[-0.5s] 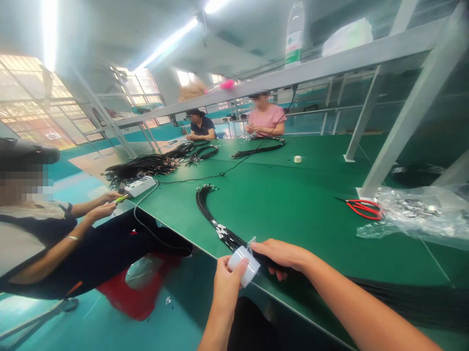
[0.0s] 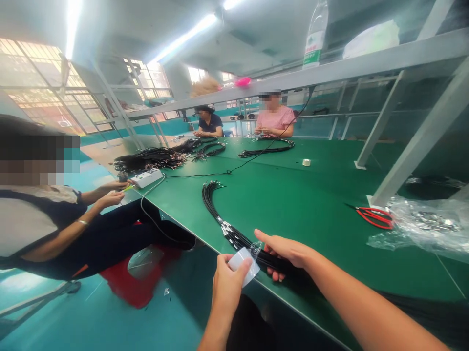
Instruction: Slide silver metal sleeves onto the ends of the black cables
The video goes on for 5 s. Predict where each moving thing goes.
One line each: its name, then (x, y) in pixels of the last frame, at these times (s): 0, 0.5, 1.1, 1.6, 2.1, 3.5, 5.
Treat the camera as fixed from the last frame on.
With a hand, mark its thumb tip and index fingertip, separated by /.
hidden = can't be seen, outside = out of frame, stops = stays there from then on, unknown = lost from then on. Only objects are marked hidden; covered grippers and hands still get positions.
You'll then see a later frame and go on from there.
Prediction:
roll of clear plastic film: (244, 266) (254, 251) (264, 234) (265, 239) (270, 226) (253, 279) hidden
black cable bundle with white labels: (273, 261) (272, 246) (273, 253) (278, 260) (282, 262) (279, 257) (285, 263)
right hand: (256, 232)/(264, 261) (254, 229)/(264, 248) (257, 244)/(265, 258) (261, 251)/(271, 250) (261, 250)/(273, 256) (262, 252)/(269, 256) (278, 270)/(276, 266)

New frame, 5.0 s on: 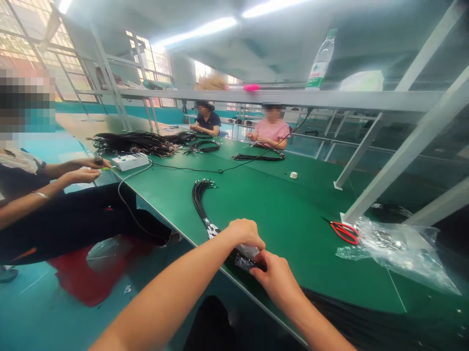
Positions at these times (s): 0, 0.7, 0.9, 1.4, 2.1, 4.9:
roll of clear plastic film: hidden (242, 282) (253, 280) (256, 285) (258, 278) (285, 187)
black cable bundle with white labels: (264, 266) (262, 265) (264, 258) (269, 254) (272, 237) (260, 231)
right hand: (257, 271)/(255, 267) (249, 247)/(254, 263) (249, 250)/(256, 257) (253, 243)/(258, 252) (250, 229)/(259, 238) (267, 227)/(269, 219)

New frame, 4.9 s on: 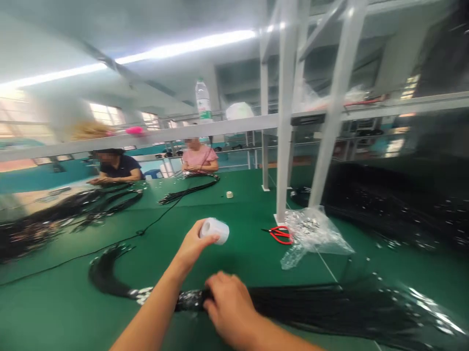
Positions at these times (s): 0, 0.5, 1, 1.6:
roll of clear plastic film: (215, 231) (248, 210) (252, 218) (252, 218)
black cable bundle with white labels: (213, 299) (268, 299) (207, 303) (210, 293)
left hand: (220, 233)/(215, 222) (255, 210)/(250, 205) (184, 292)/(181, 285) (130, 336)/(133, 319)

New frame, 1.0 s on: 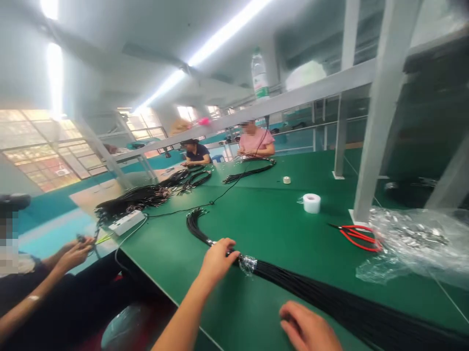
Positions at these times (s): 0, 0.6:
left hand: (240, 251)/(237, 246) (206, 265)/(207, 256)

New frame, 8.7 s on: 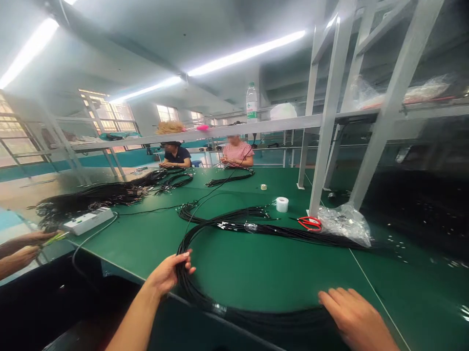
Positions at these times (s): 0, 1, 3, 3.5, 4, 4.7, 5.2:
black cable bundle with film wrap: (219, 310) (214, 311) hidden hidden (175, 272) (214, 303) (201, 307)
left hand: (189, 250)/(191, 251) (180, 226)/(176, 224) unknown
right hand: (343, 308)/(323, 305) (337, 328)/(307, 295) unknown

